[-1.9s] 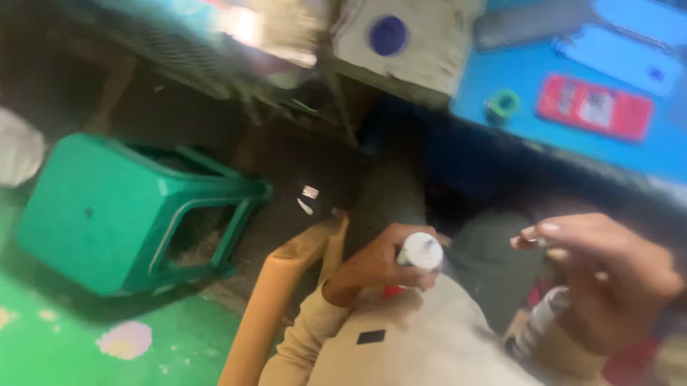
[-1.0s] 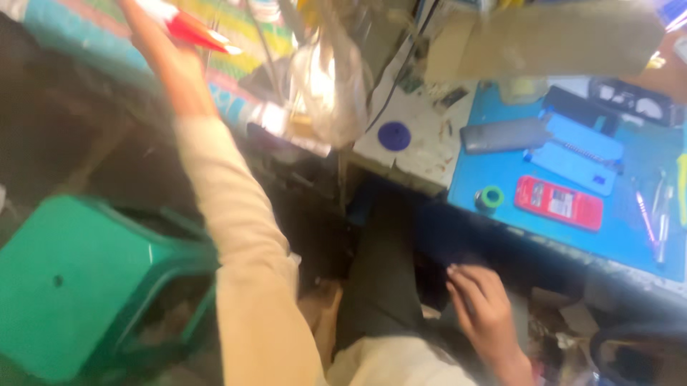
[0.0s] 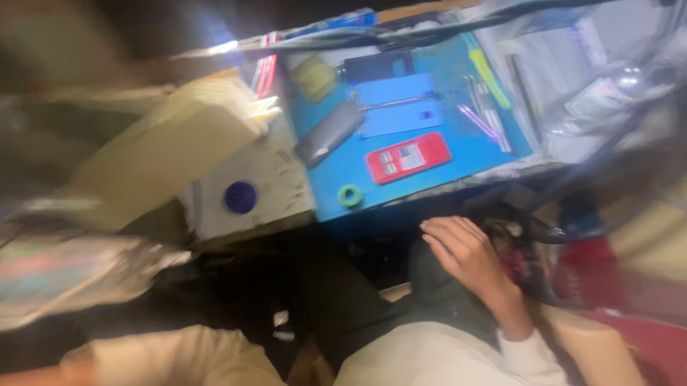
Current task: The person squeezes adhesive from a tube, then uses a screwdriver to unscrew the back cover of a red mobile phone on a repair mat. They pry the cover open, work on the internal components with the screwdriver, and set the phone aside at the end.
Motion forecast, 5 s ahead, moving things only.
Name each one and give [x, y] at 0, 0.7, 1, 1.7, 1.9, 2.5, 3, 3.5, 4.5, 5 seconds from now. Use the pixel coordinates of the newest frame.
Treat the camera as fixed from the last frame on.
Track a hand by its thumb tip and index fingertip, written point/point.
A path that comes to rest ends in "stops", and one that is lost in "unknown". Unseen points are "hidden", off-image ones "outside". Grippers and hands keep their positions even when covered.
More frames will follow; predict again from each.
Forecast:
red mobile phone: [408, 158] [424, 155] [431, 159] [431, 154] [430, 155] [433, 151] [433, 151] [426, 157] [428, 161] [428, 164]
purple screwdriver: [477, 121] [493, 118] [519, 148] [510, 144] [504, 117] [477, 102] [461, 97] [472, 110] [485, 119] [483, 118]
left hand: [52, 216]/outside [437, 174]/[411, 140] [437, 174]/[411, 132] [449, 171]/[420, 135] [446, 165]/[422, 135] [447, 164]/[425, 132] [446, 163]/[425, 132] [436, 172]/[425, 138] [470, 170]/[434, 144] [470, 172]/[434, 151]
right hand: [428, 241]/[428, 229] [495, 123]/[504, 116] [522, 143]/[524, 133] [499, 150]/[521, 124] [486, 126]/[531, 91] [465, 110]/[496, 79] [448, 102]/[470, 72] [460, 123]/[484, 88] [474, 125]/[499, 95] [484, 130]/[502, 112]

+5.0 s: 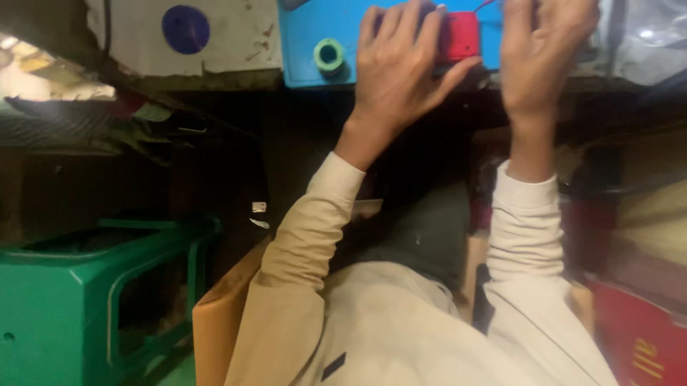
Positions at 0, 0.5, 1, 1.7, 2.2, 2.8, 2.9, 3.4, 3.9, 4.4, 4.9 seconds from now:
left hand: [475, 57]/[436, 12] [465, 60]/[429, 14] [473, 48]/outside [469, 55]/[432, 7] [473, 51]/[434, 4] [470, 51]/[431, 6] [470, 51]/[431, 5] [470, 49]/[432, 3] [466, 48]/[432, 0] [464, 53]/[430, 6] [465, 54]/[431, 7]
right hand: outside [525, 15]/outside outside outside outside outside outside outside outside outside outside

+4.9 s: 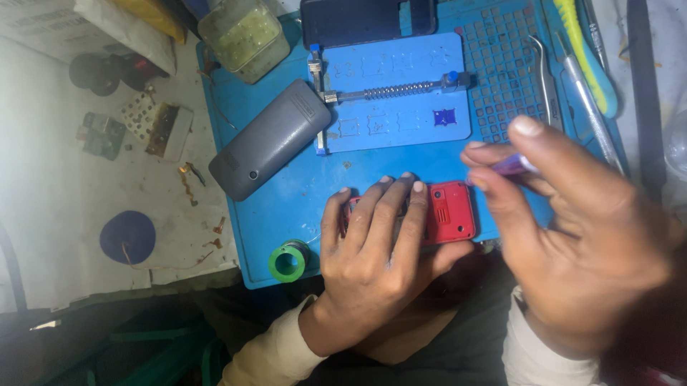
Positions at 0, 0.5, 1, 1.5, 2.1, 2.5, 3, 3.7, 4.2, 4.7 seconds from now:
purple screwdriver: [507, 166] [512, 151] [487, 170] [494, 161] [485, 164] [498, 157] [525, 228] [540, 221] [589, 223] [528, 227]
left hand: [470, 240]/[418, 189] [469, 241]/[416, 188] [468, 242]/[416, 188] [467, 242]/[415, 189] [468, 241]/[414, 187] [468, 241]/[413, 188] [460, 231]/[413, 185] [461, 230]/[414, 184] [456, 234]/[415, 185] [454, 232]/[416, 182]
right hand: [482, 163]/[536, 123] [499, 166]/[550, 105] [463, 192]/[517, 133] [461, 186]/[534, 104] [461, 184]/[505, 113] [472, 173]/[536, 102] [525, 251]/[548, 188] [522, 241]/[584, 161] [548, 245]/[589, 184] [513, 252]/[558, 185]

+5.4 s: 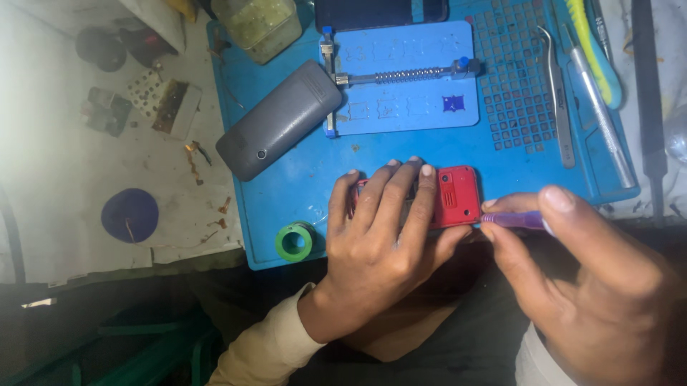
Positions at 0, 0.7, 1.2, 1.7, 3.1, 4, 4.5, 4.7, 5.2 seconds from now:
purple screwdriver: [515, 220] [527, 228] [530, 222] [512, 231] [547, 229] [528, 231] [540, 220] [528, 221] [523, 224]
right hand: [487, 226]/[551, 174] [513, 215]/[580, 168] [500, 226]/[583, 206] [510, 240]/[551, 215] [557, 235]/[600, 191] [503, 245]/[569, 207] [507, 242]/[582, 197] [480, 233]/[562, 194] [480, 233]/[549, 199]

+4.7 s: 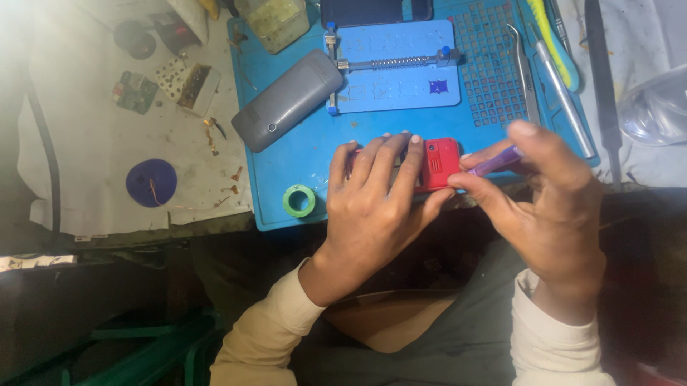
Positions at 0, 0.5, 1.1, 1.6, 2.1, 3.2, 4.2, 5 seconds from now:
purple screwdriver: [494, 163] [489, 162] [493, 167] [482, 172] [504, 160] [492, 162] [488, 164] [503, 154]
right hand: [458, 186]/[515, 127] [458, 183]/[502, 127] [471, 189]/[515, 133] [455, 190]/[501, 139] [475, 172]/[535, 118] [467, 176]/[513, 116] [464, 186]/[517, 122] [477, 170]/[539, 122]

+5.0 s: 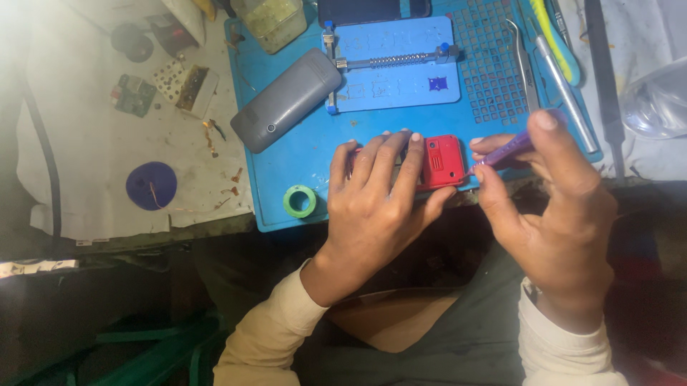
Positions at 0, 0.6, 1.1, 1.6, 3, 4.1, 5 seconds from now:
purple screwdriver: [507, 150] [495, 161] [490, 155] [505, 146] [490, 162] [510, 160] [523, 165]
right hand: [481, 167]/[543, 116] [476, 182]/[531, 132] [460, 176]/[522, 123] [467, 170]/[541, 109] [468, 186]/[520, 129] [488, 178]/[560, 134] [504, 176]/[584, 147]

